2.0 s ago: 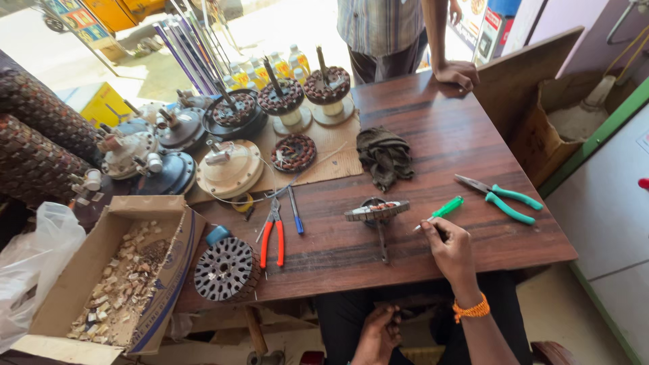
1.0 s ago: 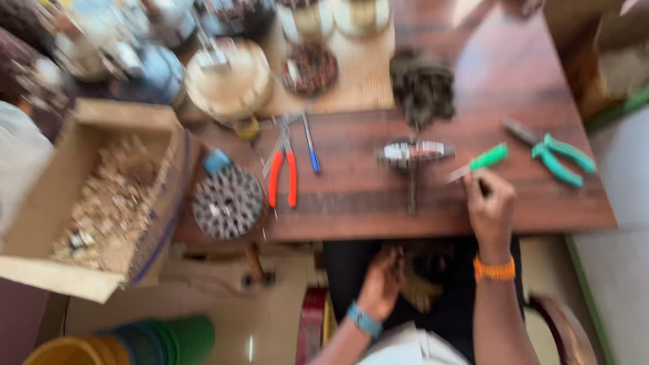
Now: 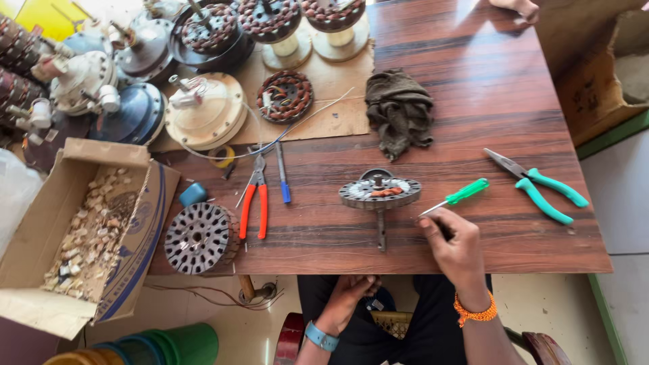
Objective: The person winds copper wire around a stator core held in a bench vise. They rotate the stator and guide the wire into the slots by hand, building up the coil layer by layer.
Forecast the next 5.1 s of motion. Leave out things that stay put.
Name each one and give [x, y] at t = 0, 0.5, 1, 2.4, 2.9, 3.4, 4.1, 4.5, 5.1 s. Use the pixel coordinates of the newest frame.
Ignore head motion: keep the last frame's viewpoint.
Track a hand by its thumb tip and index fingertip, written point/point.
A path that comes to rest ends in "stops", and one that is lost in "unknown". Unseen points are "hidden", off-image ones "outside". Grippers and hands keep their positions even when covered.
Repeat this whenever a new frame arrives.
left hand: [374, 273]/[376, 271] [402, 301]/[403, 297] [105, 289]/[67, 238] outside unknown
right hand: [422, 220]/[423, 222] [423, 223]/[426, 224] [422, 212]/[427, 214] [416, 216]/[423, 216] [423, 213]/[432, 215] [424, 209]/[428, 207] [419, 219]/[426, 218] [427, 213]/[429, 214] [429, 214]/[432, 216]

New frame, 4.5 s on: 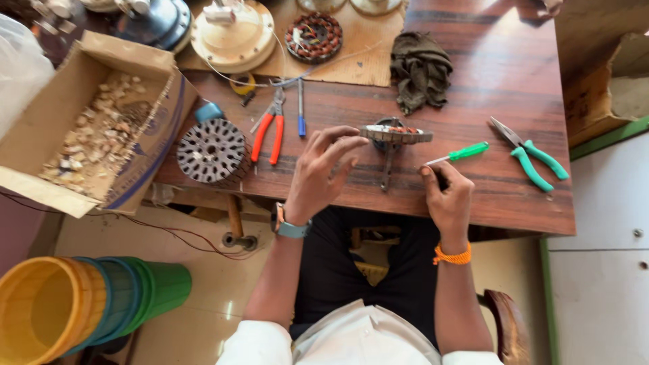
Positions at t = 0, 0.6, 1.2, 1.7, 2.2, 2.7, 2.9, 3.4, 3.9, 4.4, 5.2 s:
thin copper wire: hidden hidden [396, 164] [412, 173] [421, 174] [415, 148] [398, 126] [413, 109] [438, 110] [414, 150] [393, 174]
left hand: [353, 161]/[364, 144] [357, 166]/[366, 157] [366, 180]/[378, 171] [392, 181]/[411, 158] [395, 172]/[396, 163] [394, 162]/[397, 159] [390, 154]/[394, 154] [396, 146]/[398, 144] [401, 149]/[406, 110] [401, 150]/[413, 113] [370, 156]/[405, 136]
right hand: [425, 166]/[426, 170] [426, 168]/[428, 171] [395, 165]/[403, 160] [410, 172]/[413, 168] [420, 174]/[418, 176] [419, 150]/[420, 146] [403, 125]/[406, 122] [421, 103]/[418, 101] [445, 109]/[446, 104] [416, 155]/[414, 149] [397, 176]/[399, 172]

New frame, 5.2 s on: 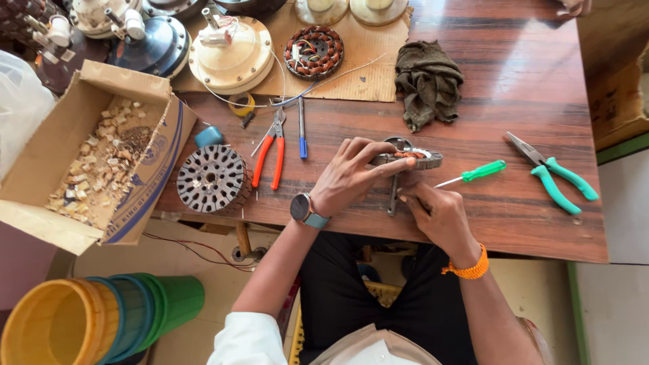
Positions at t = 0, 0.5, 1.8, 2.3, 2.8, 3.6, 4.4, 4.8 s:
left hand: [376, 177]/[412, 159] [373, 187]/[397, 176] [367, 184]/[401, 172] [367, 189]/[404, 173] [374, 190]/[406, 172] [374, 178]/[400, 168] [383, 183]/[405, 167] [382, 182]/[403, 172]
right hand: [407, 197]/[409, 192] [407, 208]/[407, 200] [409, 200]/[405, 189] [410, 206]/[407, 195] [419, 204]/[416, 194] [408, 197]/[409, 188] [405, 192]/[401, 181] [409, 197]/[404, 187]

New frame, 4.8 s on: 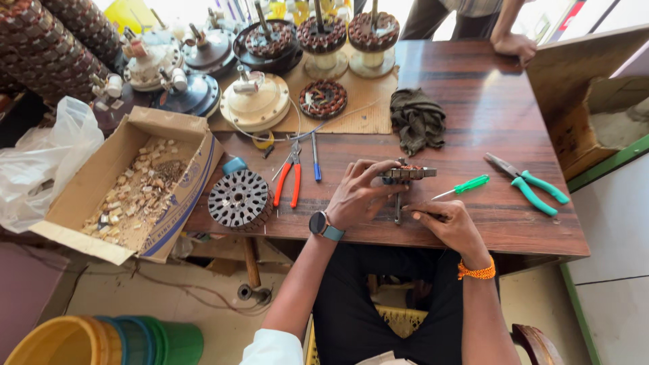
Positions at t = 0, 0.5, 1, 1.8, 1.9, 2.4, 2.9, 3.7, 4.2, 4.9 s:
thin copper wire: [410, 211] [408, 221] [437, 210] [420, 152] [421, 154] [430, 173] [417, 199] [418, 198] [405, 207] hidden
left hand: [389, 199]/[406, 187] [383, 201]/[404, 193] [393, 205]/[399, 199] [399, 188]/[402, 188] [398, 188]/[400, 186] [399, 190]/[408, 159] [403, 189]/[412, 166] [404, 184]/[401, 164] stops
right hand: [413, 213]/[408, 205] [414, 224]/[410, 215] [443, 212]/[440, 203] [423, 144]/[420, 142] [429, 145]/[427, 140] [433, 170]/[433, 166] [421, 208]/[420, 203] [424, 201]/[422, 195] [413, 210]/[408, 200] [416, 216]/[413, 207]

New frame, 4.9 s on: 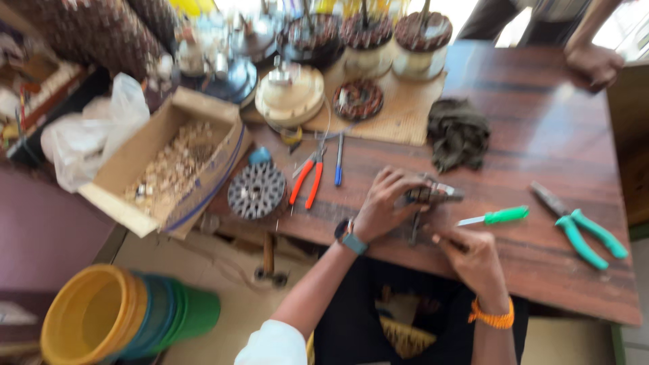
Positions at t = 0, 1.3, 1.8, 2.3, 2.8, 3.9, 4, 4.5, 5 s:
thin copper wire: hidden [433, 235] [436, 234] [432, 240] hidden [439, 203] [433, 192] [439, 177] [478, 169]
left hand: [425, 207]/[425, 183] [431, 205]/[433, 183] [433, 203]/[435, 181] [425, 207]/[430, 185] [427, 206]/[430, 186] [426, 224]/[422, 215] [425, 216]/[420, 212] [425, 208]/[427, 210] [423, 209]/[420, 194]
right hand: [437, 238]/[435, 228] [439, 240]/[433, 230] [439, 238]/[436, 230] [437, 244]/[432, 234] [435, 248]/[429, 235] [443, 204]/[443, 202] [439, 190]/[438, 189] [446, 173]/[447, 171] [483, 164]/[489, 165]

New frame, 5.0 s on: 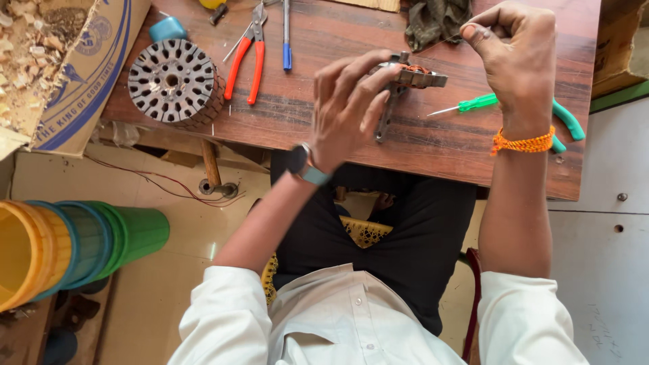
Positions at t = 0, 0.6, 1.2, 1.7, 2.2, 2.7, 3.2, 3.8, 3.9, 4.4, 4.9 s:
stator core with copper coils: [408, 76] [403, 75] [402, 69] [402, 69] [402, 69] [402, 69] [402, 69] [393, 70] [391, 73] [403, 74] [408, 77]
thin copper wire: [456, 34] [413, 93] [404, 122] [399, 123] [395, 123] [404, 122] [414, 121] [403, 58] [408, 57] [432, 35] [448, 41]
left hand: [388, 90]/[388, 69] [392, 87]/[419, 55] [382, 112]/[405, 102] [375, 115]/[396, 91] [369, 106]/[390, 91] [370, 109]/[385, 100] [387, 100]/[396, 90] [391, 93]/[388, 83] [393, 92]/[390, 84] [397, 89]/[386, 87] [398, 84]/[417, 28]
right hand: [463, 27]/[469, 28] [418, 95]/[417, 90] [409, 132]/[406, 133] [398, 126]/[405, 125] [401, 129]/[399, 118] [415, 132]/[415, 125] [419, 120]/[419, 113] [408, 51]/[407, 48] [412, 51]/[410, 49] [445, 24]/[439, 21] [457, 37]/[458, 38]

